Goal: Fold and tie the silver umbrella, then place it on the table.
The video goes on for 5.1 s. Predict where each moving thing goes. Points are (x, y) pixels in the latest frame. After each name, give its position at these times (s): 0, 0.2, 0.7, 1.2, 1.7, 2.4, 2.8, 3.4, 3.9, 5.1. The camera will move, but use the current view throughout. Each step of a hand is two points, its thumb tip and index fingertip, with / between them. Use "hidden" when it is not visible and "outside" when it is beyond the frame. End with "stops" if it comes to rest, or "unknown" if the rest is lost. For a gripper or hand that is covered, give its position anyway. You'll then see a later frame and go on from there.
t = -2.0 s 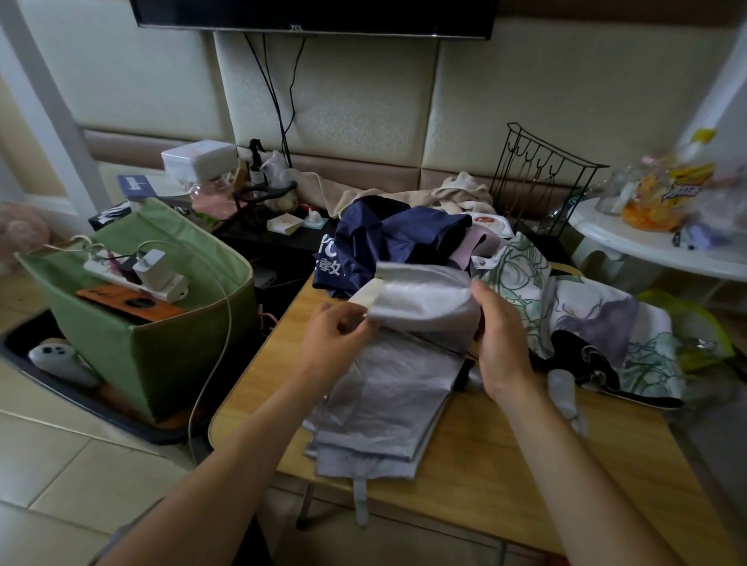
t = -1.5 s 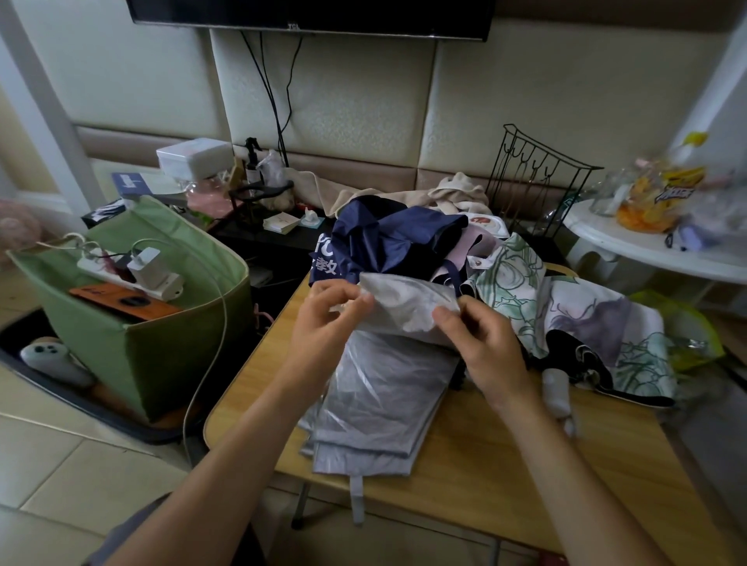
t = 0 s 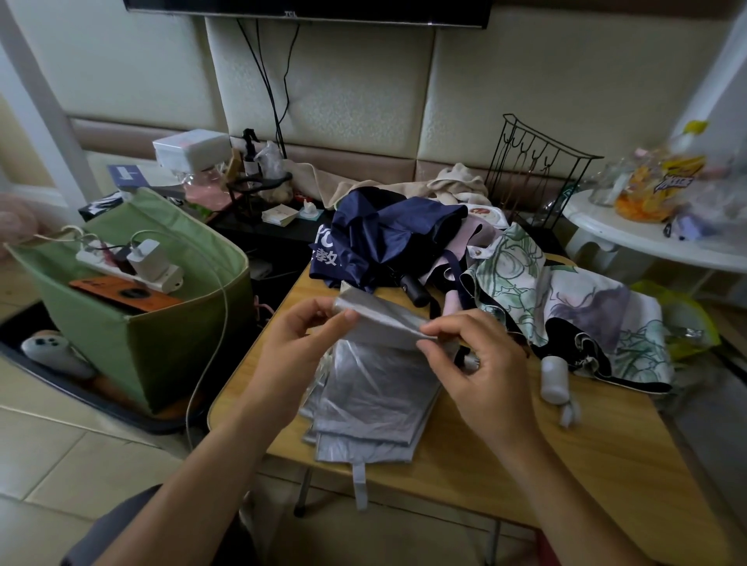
silver folding umbrella: (379, 362) (377, 364) (369, 367) (372, 372) (379, 366) (381, 368) (380, 369) (384, 365) (379, 366) (400, 328)
left hand: (355, 315)/(354, 319) (329, 307)/(338, 327) (325, 304)/(362, 346) (356, 326)/(359, 309) (359, 315)/(342, 286) (377, 398)/(390, 355) (381, 413)/(389, 356) (386, 361)/(388, 366) (372, 360)/(379, 358) (326, 347)/(309, 337)
right hand: (428, 338)/(429, 333) (429, 339)/(431, 346) (410, 374)/(413, 377) (400, 412)/(399, 410) (407, 408)/(402, 408) (390, 429)/(395, 428) (386, 433)/(395, 428) (414, 352)/(424, 334) (407, 371)/(421, 351) (426, 344)/(443, 301)

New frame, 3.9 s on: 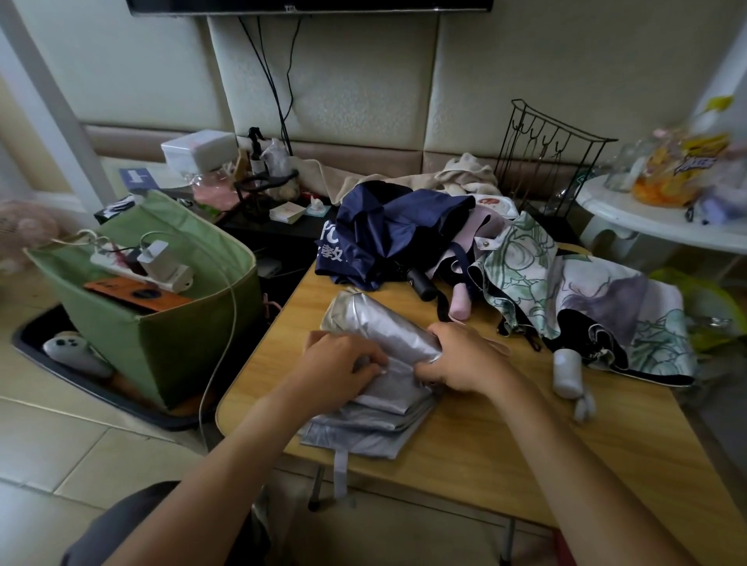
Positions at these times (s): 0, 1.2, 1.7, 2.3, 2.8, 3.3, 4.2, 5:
silver folding umbrella: (385, 362) (405, 323) (408, 323) (407, 317) (395, 318) (383, 310) (396, 343) (403, 324)
left hand: (377, 356)/(385, 354) (331, 343)/(314, 334) (322, 342)/(320, 351) (333, 308)/(340, 299) (400, 301)/(389, 303) (393, 296)/(358, 285) (384, 350)/(392, 327) (400, 312)/(388, 289)
right hand: (413, 367)/(428, 346) (432, 338)/(449, 294) (432, 344)/(445, 303) (432, 341)/(442, 328) (405, 352)/(419, 342) (403, 348)/(421, 320) (425, 383)/(426, 352) (434, 339)/(439, 310)

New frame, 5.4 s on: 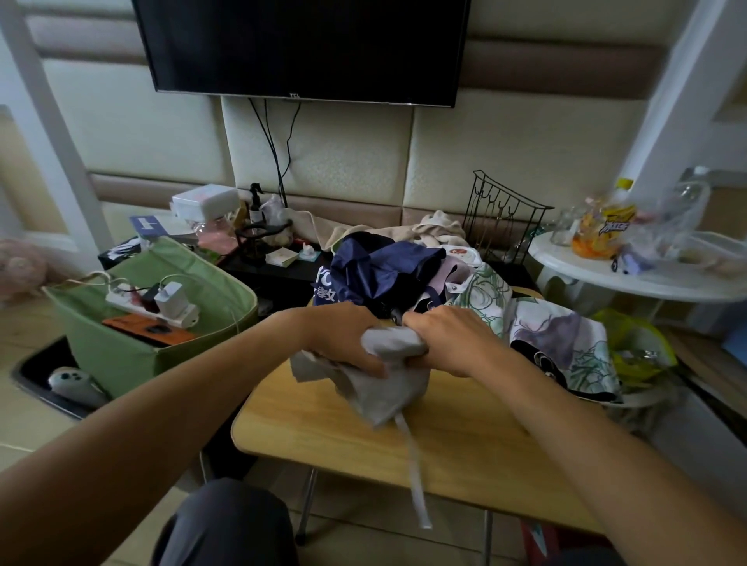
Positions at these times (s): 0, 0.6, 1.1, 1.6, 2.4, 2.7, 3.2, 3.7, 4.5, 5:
silver folding umbrella: (383, 352) (386, 348) (388, 348) (382, 347) (376, 367) (388, 363) (381, 369) (394, 360) (395, 383) (388, 388)
left hand: (386, 369)/(373, 349) (359, 361)/(354, 343) (405, 367)/(371, 333) (368, 369)/(360, 356) (370, 396)/(367, 380) (381, 369)/(375, 343) (376, 396)/(375, 372) (376, 373)/(370, 359) (387, 406)/(377, 392) (383, 415)/(373, 403)
right hand: (412, 351)/(415, 332) (423, 354)/(421, 336) (426, 348)/(423, 335) (415, 350)/(416, 324) (425, 368)/(417, 347) (427, 386)/(431, 371) (416, 386)/(418, 366) (427, 366)/(427, 347) (414, 384)/(417, 370) (416, 383)/(422, 376)

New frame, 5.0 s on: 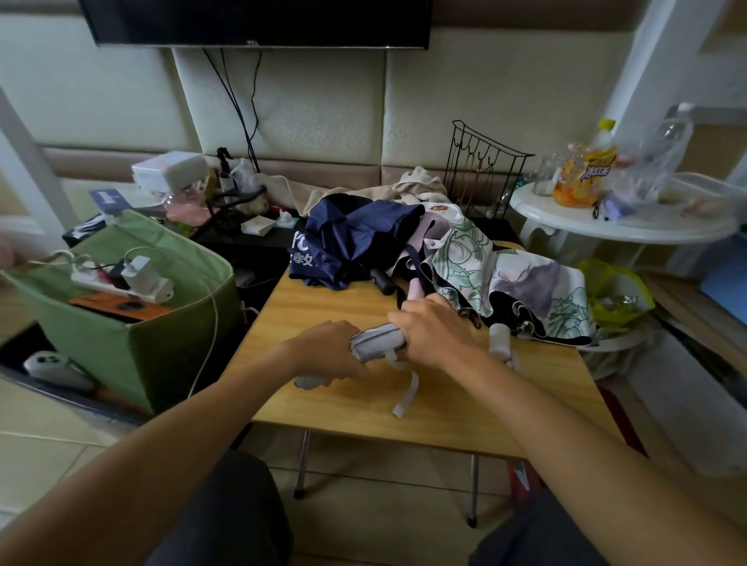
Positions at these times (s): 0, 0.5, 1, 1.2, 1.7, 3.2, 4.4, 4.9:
silver folding umbrella: (366, 347) (356, 328) (347, 316) (353, 325) (358, 322) (354, 324) (364, 319) (372, 317)
left hand: (363, 373)/(352, 362) (364, 349)/(360, 349) (364, 334)/(357, 334) (371, 341)/(363, 343) (378, 311)/(364, 337) (375, 318)/(374, 334) (385, 342)/(375, 343) (390, 333)/(382, 344)
right hand: (395, 340)/(401, 332) (394, 306)/(393, 320) (376, 309)/(383, 329) (383, 306)/(371, 302) (390, 290)/(388, 310) (366, 331)/(367, 340) (381, 309)/(391, 322) (384, 300)/(393, 327)

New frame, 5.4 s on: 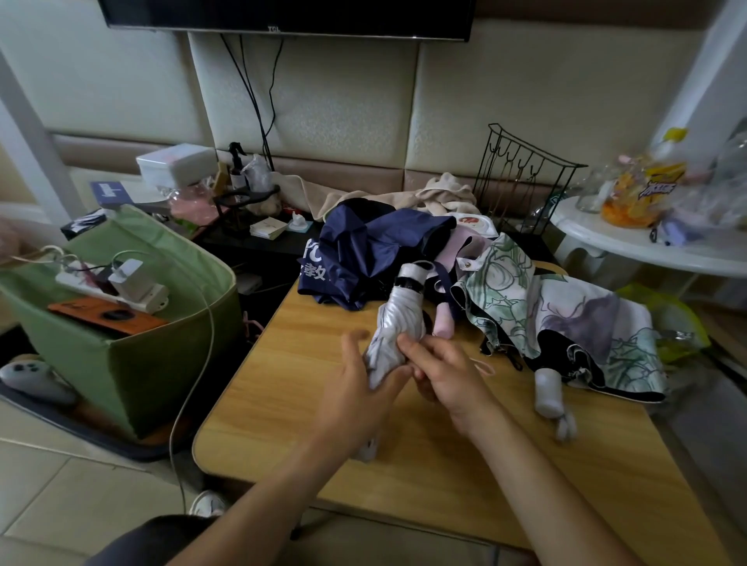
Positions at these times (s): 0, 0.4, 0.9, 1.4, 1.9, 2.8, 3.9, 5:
silver folding umbrella: (388, 354) (389, 348) (390, 353) (395, 367) (390, 381) (387, 417) (399, 420) (402, 429)
left hand: (412, 367)/(382, 340) (407, 362)/(380, 338) (407, 355)/(384, 336) (412, 354)/(412, 365) (378, 327)/(411, 352) (346, 301)/(363, 317) (386, 327)/(372, 298) (417, 358)/(399, 326)
right hand: (401, 336)/(418, 366) (400, 339)/(396, 347) (411, 340)/(421, 363) (404, 343)/(417, 369) (388, 358)/(403, 382) (359, 382)/(358, 408) (368, 382)/(375, 400) (384, 383)/(376, 394)

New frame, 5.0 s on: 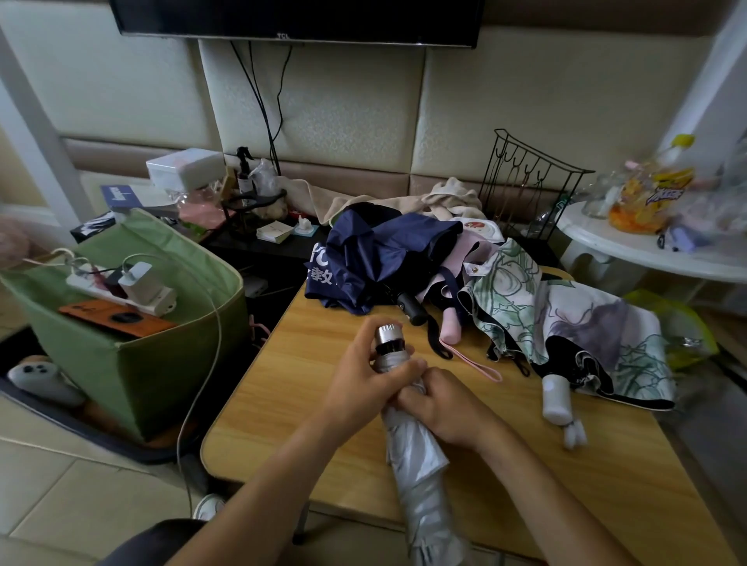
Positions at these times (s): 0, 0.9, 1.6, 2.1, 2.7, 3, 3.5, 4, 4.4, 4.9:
silver folding umbrella: (411, 434) (411, 379) (409, 369) (404, 362) (398, 360) (410, 362) (398, 361) (402, 363) (399, 366) (406, 379)
left hand: (425, 363)/(407, 331) (425, 368)/(418, 386) (428, 394)/(401, 372) (416, 373)/(401, 389) (423, 388)/(413, 387) (428, 383)/(421, 377) (403, 347)/(410, 349) (419, 352)/(421, 358) (416, 353)/(401, 384) (428, 385)/(407, 386)
right hand: (393, 387)/(384, 398) (420, 330)/(416, 331) (415, 336)/(412, 342) (415, 336)/(426, 334) (419, 341)/(424, 360) (431, 341)/(440, 368) (417, 359)/(408, 342) (415, 349)/(415, 351) (434, 330)/(409, 368) (430, 333)/(427, 331)

